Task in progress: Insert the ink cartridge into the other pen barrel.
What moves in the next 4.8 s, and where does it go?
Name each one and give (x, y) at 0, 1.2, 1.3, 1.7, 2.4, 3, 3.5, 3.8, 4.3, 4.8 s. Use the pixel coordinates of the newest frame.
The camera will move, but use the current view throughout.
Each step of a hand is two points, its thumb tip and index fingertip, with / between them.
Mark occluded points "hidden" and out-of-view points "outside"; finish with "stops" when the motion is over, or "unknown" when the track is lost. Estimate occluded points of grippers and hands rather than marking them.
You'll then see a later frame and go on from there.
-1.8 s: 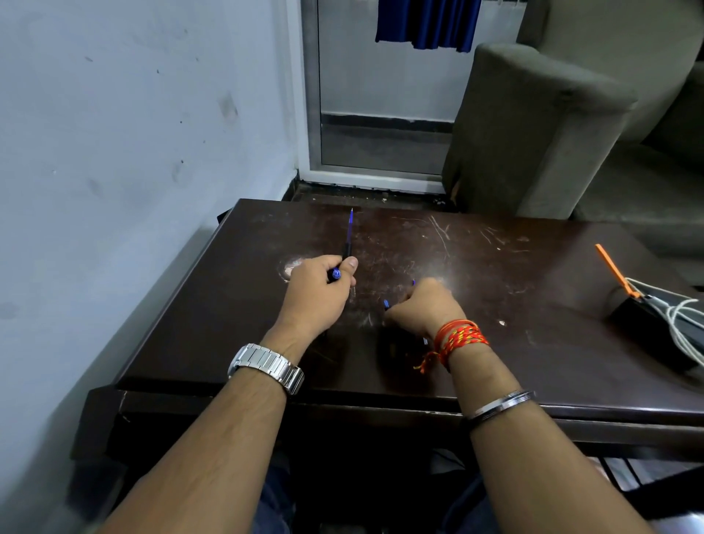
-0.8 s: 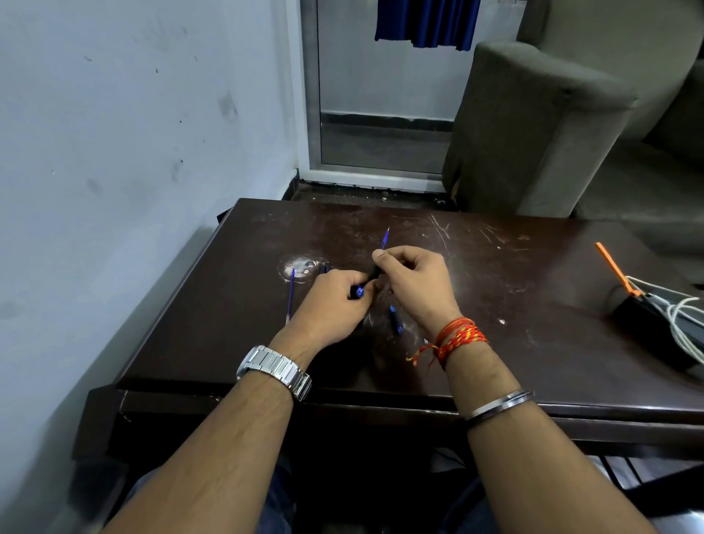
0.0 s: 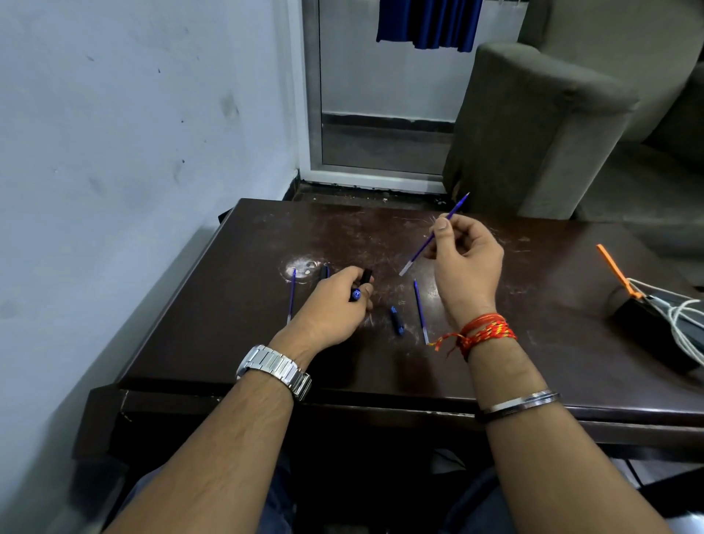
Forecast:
black pen barrel: (364, 282) (369, 288) (370, 288) (369, 288) hidden hidden (346, 270) (360, 272) (371, 275) (365, 277)
blue ink cartridge: (435, 233) (448, 313) (448, 313) hidden hidden (443, 304) (443, 304) hidden hidden hidden
blue ink cartridge: (292, 296) (292, 296) (292, 296) (292, 296) hidden hidden (369, 246) (406, 234) (416, 220) (376, 242)
black pen grip with blue tip: (396, 320) (396, 320) (396, 320) (400, 300) (408, 261) (383, 281) (389, 273) (425, 251) (433, 244) (404, 260)
black and blue pen cap: (355, 294) (361, 300) (361, 300) (361, 299) (314, 265) (329, 271) (341, 277) (354, 279) (359, 284) (354, 280)
left hand: (368, 282)/(375, 284) (376, 291)/(380, 294) (377, 291)/(381, 294) (376, 290)/(380, 296) (318, 262)/(312, 279) (294, 303)/(284, 301) (354, 269)/(353, 280) (374, 272)/(363, 273) (385, 273)/(391, 287) (381, 271)/(396, 275)
right hand: (442, 221)/(439, 219) (444, 299)/(454, 291) (443, 301)/(454, 293) (385, 309)/(404, 309) (404, 262)/(401, 257) (371, 286)/(370, 291) (360, 258)/(353, 276) (405, 228)/(393, 241) (413, 217)/(399, 220) (367, 243)/(369, 243)

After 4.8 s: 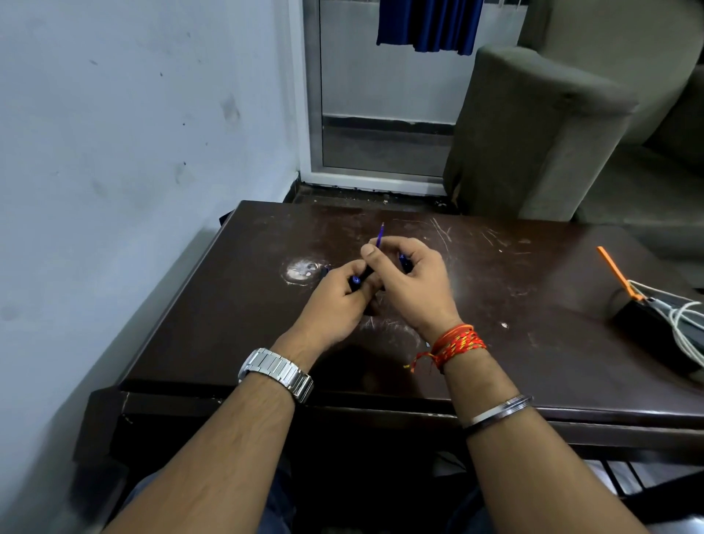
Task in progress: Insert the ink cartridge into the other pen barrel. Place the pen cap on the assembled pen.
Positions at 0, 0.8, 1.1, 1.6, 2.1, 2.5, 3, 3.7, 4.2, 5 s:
black pen barrel: (366, 279) (369, 294) (370, 296) (372, 304) (371, 303) (370, 302) (366, 301) (367, 299) (367, 300) (373, 297)
blue ink cartridge: (377, 244) (373, 246) (378, 250) (386, 260) (386, 260) (386, 264) hidden hidden hidden hidden
black pen grip with blue tip: (405, 262) (407, 244) (407, 237) (408, 221) (400, 227) (400, 233) (379, 251) stops
black and blue pen cap: (355, 282) (351, 281) (354, 282) (362, 288) (362, 288) (361, 288) (356, 283) (357, 283) (354, 279) (341, 274)
left hand: (382, 273)/(397, 277) (387, 277)/(385, 266) (386, 283)/(386, 271) (389, 294)/(384, 280) (386, 297)/(384, 282) (382, 295)/(384, 284) (384, 288)/(383, 283) (387, 286)/(384, 277) (390, 280)/(388, 271) (381, 285)/(385, 266)
right hand: (368, 245)/(370, 245) (416, 245)/(387, 236) (409, 227)/(418, 211) (412, 216)/(418, 190) (401, 220)/(404, 196) (405, 229)/(408, 197) (374, 249)/(388, 222) (378, 249)/(379, 240) (378, 245)/(378, 242) (374, 245)/(376, 235)

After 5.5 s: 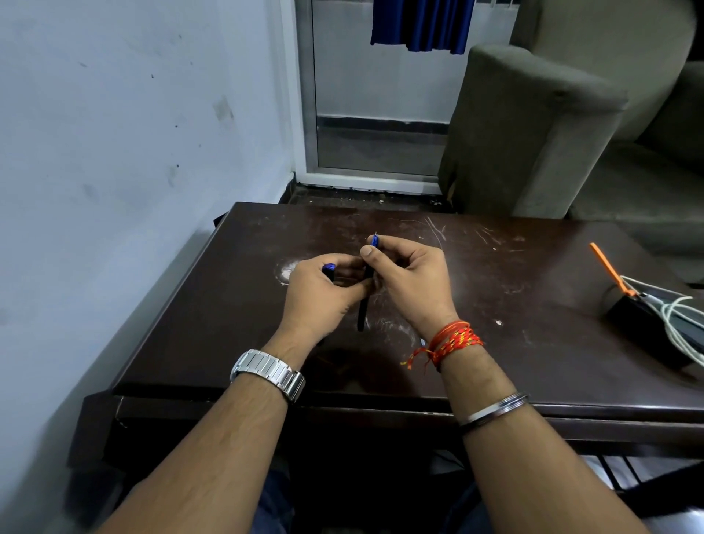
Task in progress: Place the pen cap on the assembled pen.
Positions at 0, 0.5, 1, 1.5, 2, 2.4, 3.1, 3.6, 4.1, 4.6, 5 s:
black pen barrel: (365, 297) (362, 298) (365, 299) (365, 298) (366, 301) (369, 299) (377, 314) (377, 314) (371, 307) (383, 305) (381, 308)
black pen grip with blue tip: (373, 250) (370, 250) (372, 249) (374, 248) (373, 253) (376, 249) (358, 268) (355, 274) hidden hidden hidden
black and blue pen cap: (330, 271) (326, 270) (334, 274) (343, 275) (347, 280) (359, 276) (330, 244) (338, 244) (350, 250) (387, 256) (375, 253)
left hand: (378, 281)/(372, 263) (379, 277)/(372, 255) (380, 279)/(376, 278) (379, 276)/(380, 275) (380, 282)/(369, 291) (378, 279)/(362, 300) (328, 236)/(332, 235) (341, 239)/(337, 231) (357, 249)/(355, 253) (384, 272)/(368, 277) (374, 270)/(367, 270)
right hand: (365, 246)/(364, 236) (365, 246)/(365, 237) (369, 246)/(367, 236) (369, 244)/(364, 245) (372, 243)/(361, 240) (377, 235)/(368, 242) (355, 271)/(346, 259) (349, 276)/(339, 266) (355, 251)/(341, 262) (390, 222)/(378, 278) (381, 222)/(361, 274)

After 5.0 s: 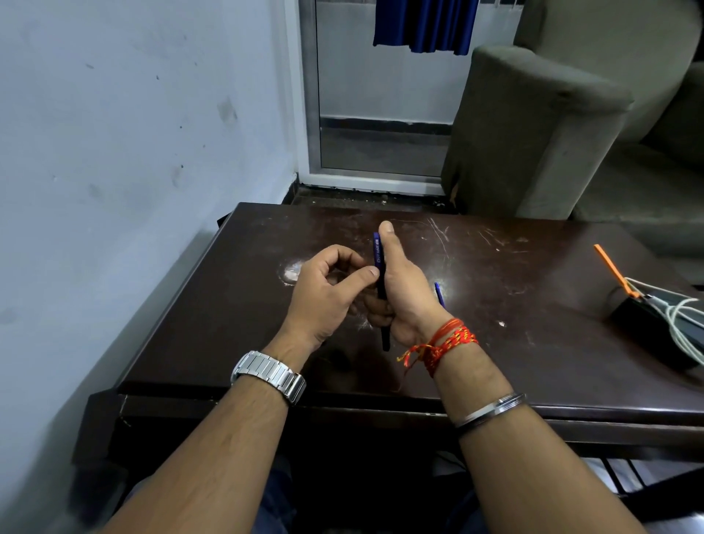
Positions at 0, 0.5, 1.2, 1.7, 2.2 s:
black pen barrel: (384, 308) (339, 292) (299, 304) (304, 302) (305, 306)
black and blue pen cap: (378, 253) (347, 242) (302, 280) stops
left hand: (376, 270)/(370, 270) (346, 265)/(351, 263) (307, 294)/(298, 299) (316, 302)/(301, 307) (317, 307)/(301, 307)
right hand: (384, 222)/(364, 274) (374, 238)/(359, 255) (383, 246)/(385, 260) (370, 265)/(371, 276) (315, 327)/(328, 338)

